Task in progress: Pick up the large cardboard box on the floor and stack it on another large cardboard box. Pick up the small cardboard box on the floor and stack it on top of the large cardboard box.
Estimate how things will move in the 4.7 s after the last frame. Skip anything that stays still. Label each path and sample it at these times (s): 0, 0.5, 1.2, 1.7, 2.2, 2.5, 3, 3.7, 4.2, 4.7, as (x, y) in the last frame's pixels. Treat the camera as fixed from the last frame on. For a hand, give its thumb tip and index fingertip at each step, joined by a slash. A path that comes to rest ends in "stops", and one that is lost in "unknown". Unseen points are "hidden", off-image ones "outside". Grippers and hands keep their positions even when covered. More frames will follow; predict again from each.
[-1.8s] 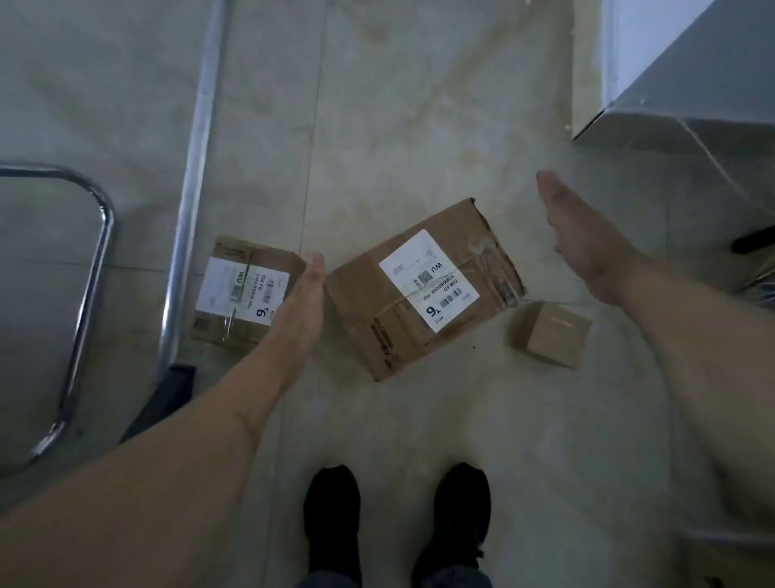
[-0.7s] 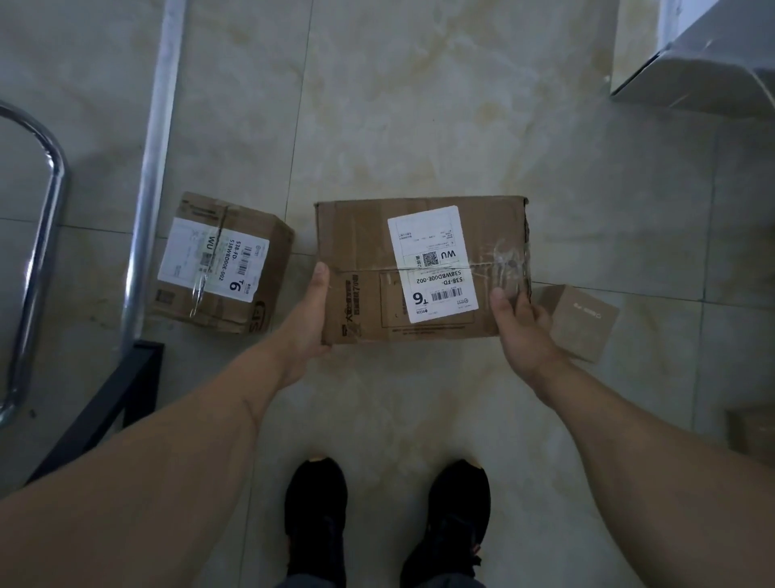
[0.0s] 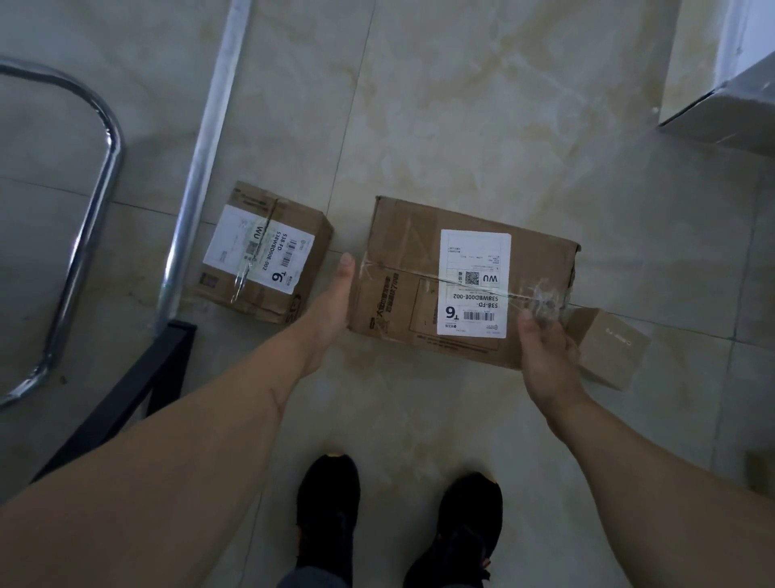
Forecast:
large cardboard box with white label: (463, 282) (446, 309) stops
medium cardboard box with white label: (263, 252) (263, 252) (239, 258) (237, 202) (430, 217) (491, 262) (488, 279) (482, 291) stops
small brown printed box: (609, 348) (609, 348) (609, 348) (609, 348) (609, 348) (609, 348) (609, 348) (609, 348) (609, 348) (622, 357)
left hand: (349, 255)/(363, 264) (182, 278)/(219, 283) (164, 286)/(224, 274) (107, 207)/(192, 206) (311, 182)/(382, 213) (397, 207)/(459, 235) (409, 220)/(467, 252) (774, 322)/(690, 244) (615, 309)/(613, 333) (619, 308)/(646, 349)
right hand: (523, 305)/(545, 307) (345, 215)/(385, 177) (225, 207)/(278, 223) (309, 130)/(296, 171) (576, 184)/(485, 215) (628, 276)/(539, 272) (610, 303)/(564, 290) (774, 338)/(685, 346) (703, 345)/(659, 351) (706, 352)/(634, 348)

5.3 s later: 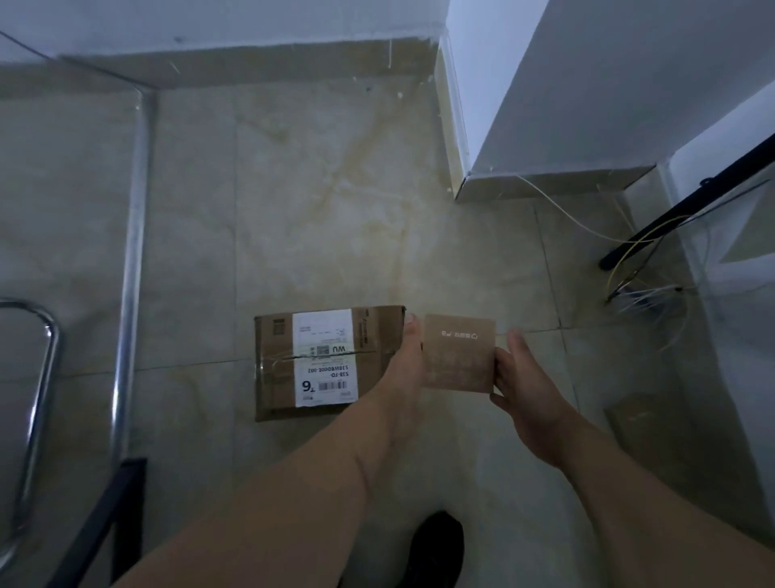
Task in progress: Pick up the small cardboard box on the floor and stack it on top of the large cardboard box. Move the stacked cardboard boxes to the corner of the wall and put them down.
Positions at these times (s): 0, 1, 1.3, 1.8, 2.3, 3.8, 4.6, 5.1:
large cardboard box with white label: (385, 349) (385, 349) (385, 349) (385, 349) (336, 411) (340, 193) (363, 89) (374, 95)
medium cardboard box with white label: (320, 359) (320, 359) (320, 359) (320, 359) (328, 365) (330, 84) outside (373, 17)
small brown printed box: (459, 353) (308, 357) (314, 358) (314, 358) (320, 357) (326, 37) outside outside
left hand: (415, 320)/(462, 350) (238, 333)/(301, 345) (219, 333)/(269, 343) (220, 340)/(231, 345) (264, 348)/(294, 364) (213, 28)/(278, 90) outside/(313, 9) outside/(341, 31)
right hand: (512, 329)/(469, 336) (308, 325)/(296, 343) (364, 325)/(331, 346) (400, 332)/(409, 334) (395, 335)/(385, 340) (433, 69)/(395, 109) outside/(408, 17) (431, 2)/(413, 42)

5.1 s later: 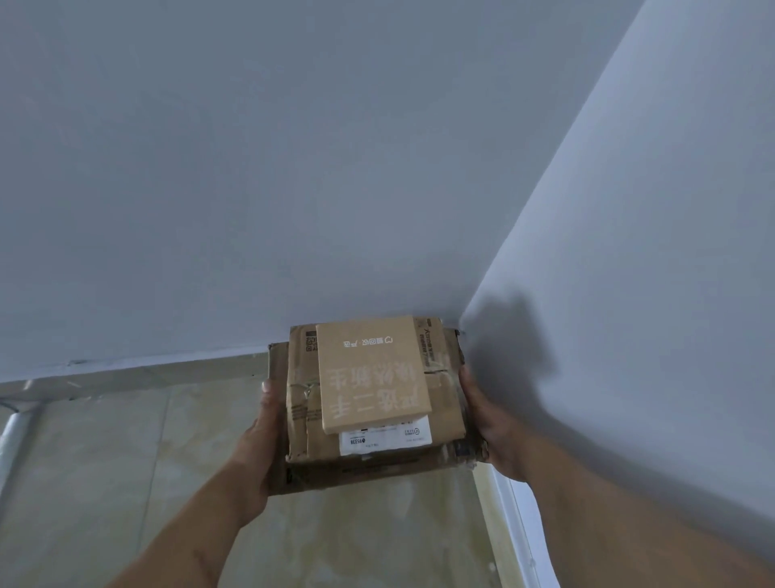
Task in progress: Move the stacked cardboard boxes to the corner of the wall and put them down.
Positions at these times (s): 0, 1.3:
large cardboard box with white label: (373, 466) (381, 438)
left hand: (271, 378)/(322, 408) (290, 371)/(321, 402)
right hand: (461, 367)/(428, 385) (444, 356)/(425, 375)

